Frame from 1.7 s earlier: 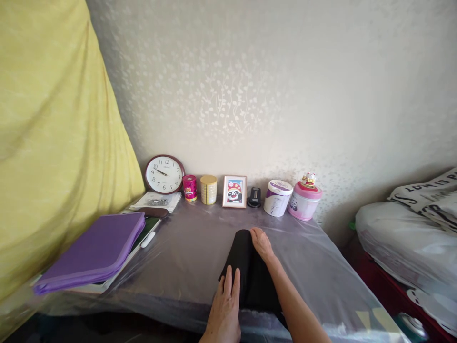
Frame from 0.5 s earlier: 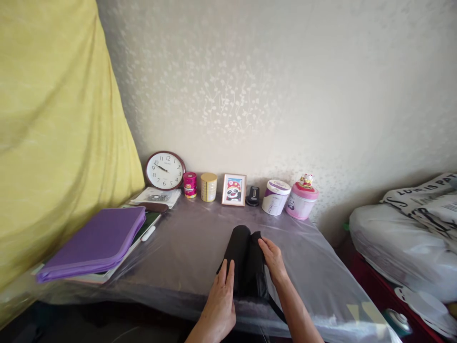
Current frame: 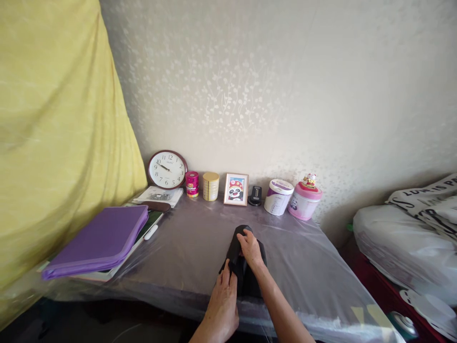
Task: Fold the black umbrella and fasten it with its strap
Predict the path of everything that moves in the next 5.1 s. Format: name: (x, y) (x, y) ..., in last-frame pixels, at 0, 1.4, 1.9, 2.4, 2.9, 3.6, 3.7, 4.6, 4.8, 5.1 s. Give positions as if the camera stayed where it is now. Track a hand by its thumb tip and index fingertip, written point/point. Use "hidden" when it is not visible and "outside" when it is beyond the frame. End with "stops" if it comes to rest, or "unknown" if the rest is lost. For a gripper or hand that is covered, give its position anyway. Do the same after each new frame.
left hand: (226, 308)/(234, 273) (224, 301)/(232, 268) (225, 298)/(231, 265) (225, 296)/(229, 261) (225, 292)/(224, 259) (225, 290)/(222, 259) (225, 291)/(222, 259) (224, 295)/(226, 269) (223, 295)/(224, 268) (222, 292)/(226, 267)
right hand: (239, 234)/(241, 230) (234, 261)/(226, 258) (239, 232)/(233, 231) (268, 241)/(263, 242) (258, 247)/(257, 252) (253, 241)/(253, 247) (251, 238)/(252, 245) (231, 236)/(233, 233) (228, 238)/(228, 237) (229, 242)/(225, 242)

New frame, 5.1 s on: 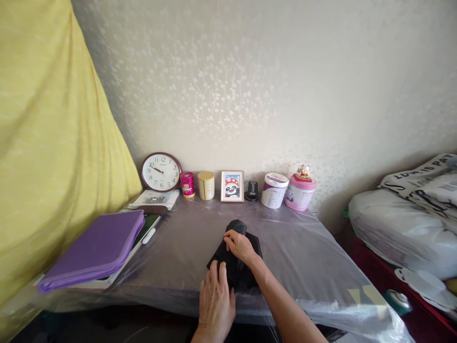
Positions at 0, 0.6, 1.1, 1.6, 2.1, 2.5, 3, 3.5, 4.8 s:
left hand: (223, 287)/(225, 263) (225, 293)/(235, 261) (226, 290)/(227, 260) (225, 288)/(227, 258) (225, 286)/(224, 256) (225, 284)/(223, 255) (225, 284)/(222, 255) (225, 287)/(225, 261) (224, 285)/(221, 258)
right hand: (227, 238)/(223, 239) (227, 243)/(221, 249) (232, 243)/(225, 241) (251, 223)/(247, 224) (257, 233)/(256, 242) (249, 232)/(251, 240) (246, 227)/(245, 234) (233, 226)/(235, 225) (228, 239)/(221, 237)

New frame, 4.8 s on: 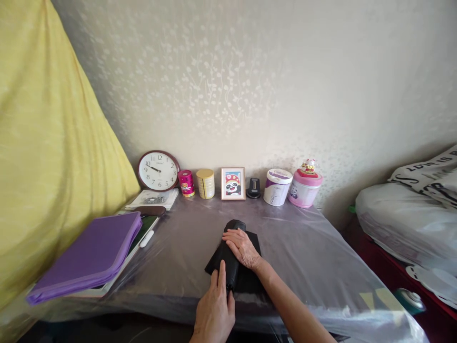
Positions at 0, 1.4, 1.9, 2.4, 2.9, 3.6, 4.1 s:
right hand: (229, 241)/(222, 239) (242, 239)/(245, 230) (246, 234)/(241, 237) (246, 242)/(242, 233) (238, 243)/(231, 242) (221, 244)/(218, 245) (218, 246)/(219, 246)

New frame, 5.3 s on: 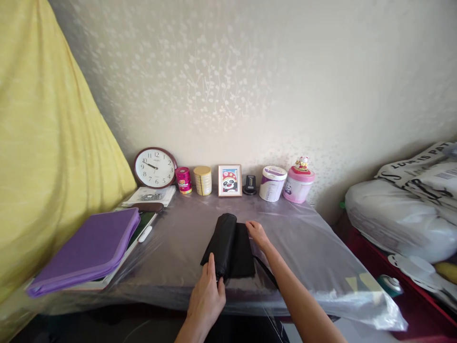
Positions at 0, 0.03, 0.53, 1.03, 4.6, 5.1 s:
black folding umbrella: (226, 247) (226, 247) (224, 247) (224, 247) (230, 250) (236, 246)
right hand: (246, 222)/(242, 225) (247, 223)/(242, 227) (240, 228)/(236, 230) (236, 230)/(232, 229) (227, 235)/(240, 228) (240, 228)/(239, 228)

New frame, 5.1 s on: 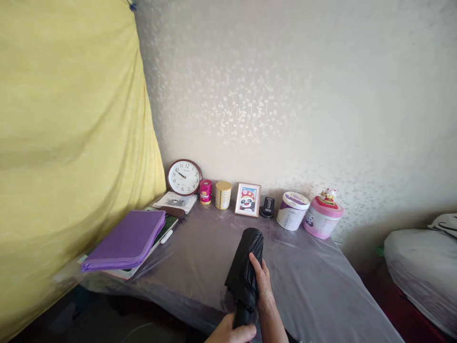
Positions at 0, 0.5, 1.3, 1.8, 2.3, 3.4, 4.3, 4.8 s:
black folding umbrella: (246, 273) (249, 268) (254, 267) (253, 272) (254, 279) (254, 272) (251, 273) (243, 275)
left hand: (255, 328)/(254, 329) (251, 328)/(247, 311) (248, 326)/(236, 292) (256, 337)/(246, 289) (257, 338)/(252, 294) (236, 332)/(234, 283) (241, 309)/(233, 266) (230, 305)/(234, 270)
right hand: (253, 255)/(251, 254) (251, 253)/(259, 245) (254, 254)/(255, 251) (255, 256)/(254, 253) unknown

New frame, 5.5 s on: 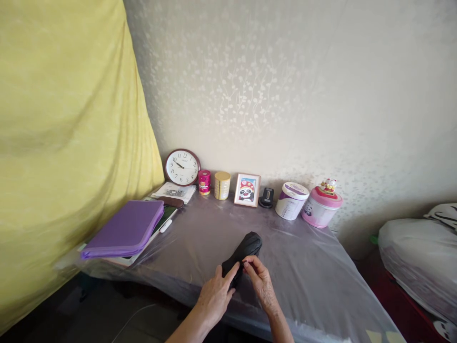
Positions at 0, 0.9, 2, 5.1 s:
left hand: (229, 288)/(238, 263) (215, 300)/(228, 264) (219, 292)/(223, 261) (231, 285)/(235, 259)
right hand: (247, 263)/(244, 262) (242, 253)/(235, 246) (280, 269)/(275, 267) (274, 280)/(273, 285)

